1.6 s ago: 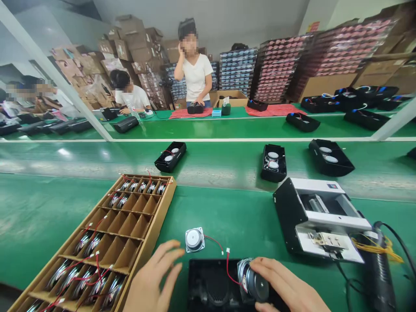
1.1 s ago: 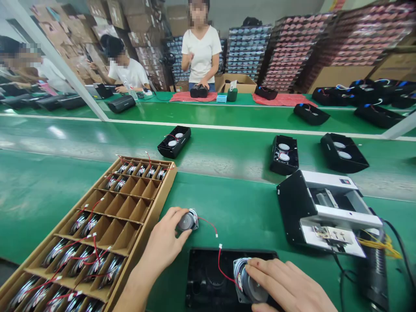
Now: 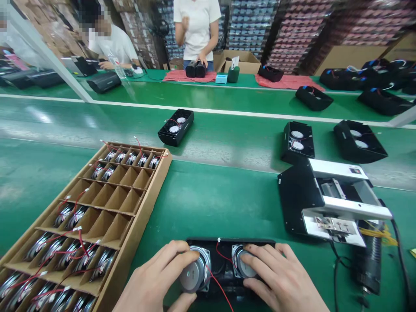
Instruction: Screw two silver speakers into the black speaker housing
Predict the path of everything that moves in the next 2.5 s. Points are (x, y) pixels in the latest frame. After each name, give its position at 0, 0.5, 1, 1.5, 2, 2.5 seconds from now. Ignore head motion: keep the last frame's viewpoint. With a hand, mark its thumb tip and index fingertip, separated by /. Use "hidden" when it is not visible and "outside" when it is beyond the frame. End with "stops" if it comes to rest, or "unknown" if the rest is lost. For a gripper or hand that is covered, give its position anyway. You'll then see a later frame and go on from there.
silver speaker with red wire: (195, 270) (195, 274) (194, 278) (209, 274) (216, 261) (218, 260)
left hand: (182, 284)/(197, 259) (183, 288)/(196, 260) (181, 293)/(196, 265) (199, 285)/(212, 261) (213, 278)/(219, 252) (210, 278)/(221, 253)
right hand: (250, 274)/(243, 259) (248, 272)/(242, 257) (249, 275)/(243, 258) (233, 254)/(227, 263) (252, 271)/(243, 268) (252, 267)/(243, 265)

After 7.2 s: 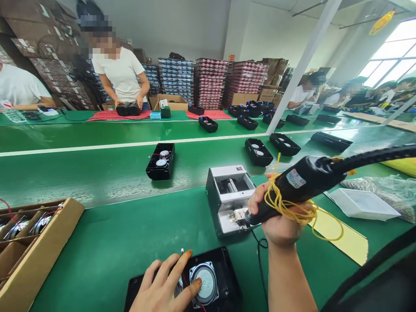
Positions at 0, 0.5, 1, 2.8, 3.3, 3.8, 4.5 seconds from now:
black speaker housing: (187, 285) (186, 290) (189, 292) (189, 292) (187, 292) (186, 290) (186, 294)
black electric screwdriver with yellow cord: (294, 187) (309, 210) (249, 211) (224, 220) (219, 236) (308, 211) (290, 196)
left hand: (196, 308)/(198, 275) (176, 289)/(199, 278) outside/(203, 280) outside/(203, 281) outside/(202, 279) (191, 308)/(191, 267) (182, 308)/(190, 286)
right hand: (306, 202)/(265, 180) (351, 226)/(280, 181) (266, 228)/(224, 199) (237, 232)/(204, 218) (235, 252)/(196, 231) (314, 226)/(268, 190) (296, 214)/(269, 181)

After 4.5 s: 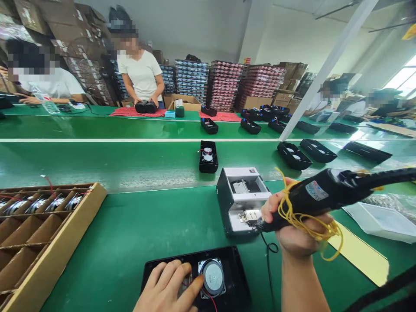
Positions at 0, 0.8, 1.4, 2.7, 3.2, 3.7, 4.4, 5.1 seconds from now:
black electric screwdriver with yellow cord: (309, 198) (224, 215) (212, 218) (281, 219) (302, 220) (318, 221) (308, 198) (251, 232)
left hand: (192, 293)/(200, 275) outside/(205, 272) outside/(205, 273) (165, 304)/(174, 273) (177, 306)/(183, 271) (175, 301)/(183, 270) (173, 297)/(183, 269) (180, 305)/(185, 270)
right hand: (315, 215)/(286, 183) (238, 223)/(205, 205) (219, 232)/(194, 210) (296, 243)/(249, 199) unknown

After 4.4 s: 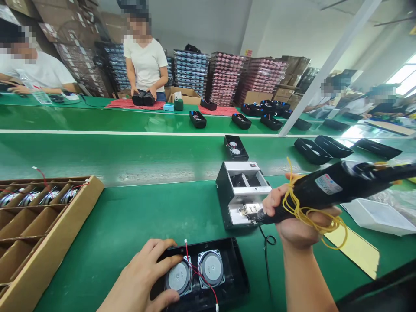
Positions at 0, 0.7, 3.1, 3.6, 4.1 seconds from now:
black electric screwdriver with yellow cord: (312, 192) (258, 224) (193, 223) (283, 214) (314, 184)
left hand: (173, 287)/(182, 261) (180, 295)/(184, 262) (177, 290)/(182, 268) (176, 306)/(180, 263) (171, 268)/(176, 245)
right hand: (332, 210)/(286, 178) (290, 238)/(238, 193) (205, 236)/(173, 220) (290, 236)/(243, 193) (326, 198)/(286, 178)

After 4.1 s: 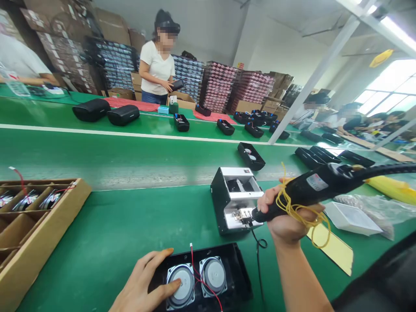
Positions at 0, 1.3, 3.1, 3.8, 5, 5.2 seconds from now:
black speaker housing: (198, 282) (201, 292) (206, 294) (180, 283) stops
black electric screwdriver with yellow cord: (304, 191) (198, 218) hidden (309, 192) (310, 193) (303, 192)
left hand: (165, 278)/(171, 253) outside/(186, 292) outside/(185, 293) (207, 309)/(206, 275) (192, 290)/(202, 277) (198, 295)/(203, 277)
right hand: (314, 203)/(279, 184) (210, 234)/(172, 212) unknown

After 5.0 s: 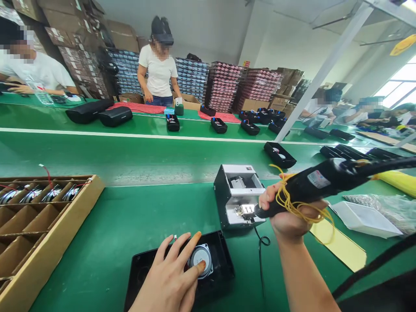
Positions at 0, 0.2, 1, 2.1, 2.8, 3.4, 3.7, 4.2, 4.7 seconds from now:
black speaker housing: (182, 271) (182, 270) (185, 269) (186, 270) (185, 269) (184, 268) (194, 268) (201, 268) (200, 270)
black electric screwdriver with yellow cord: (307, 186) (301, 185) (293, 226) (251, 231) (251, 248) (309, 194) (300, 183) (308, 215) (250, 247)
left hand: (193, 277)/(203, 266) (199, 282)/(204, 266) (202, 299)/(206, 268) (201, 300)/(206, 267) unknown
right hand: (313, 199)/(282, 180) (303, 195)/(276, 180) (320, 249)/(267, 199) (265, 247)/(222, 224) (234, 260)/(216, 240) (351, 213)/(291, 179) (311, 196)/(274, 184) (337, 228)/(295, 187) (268, 249)/(236, 218)

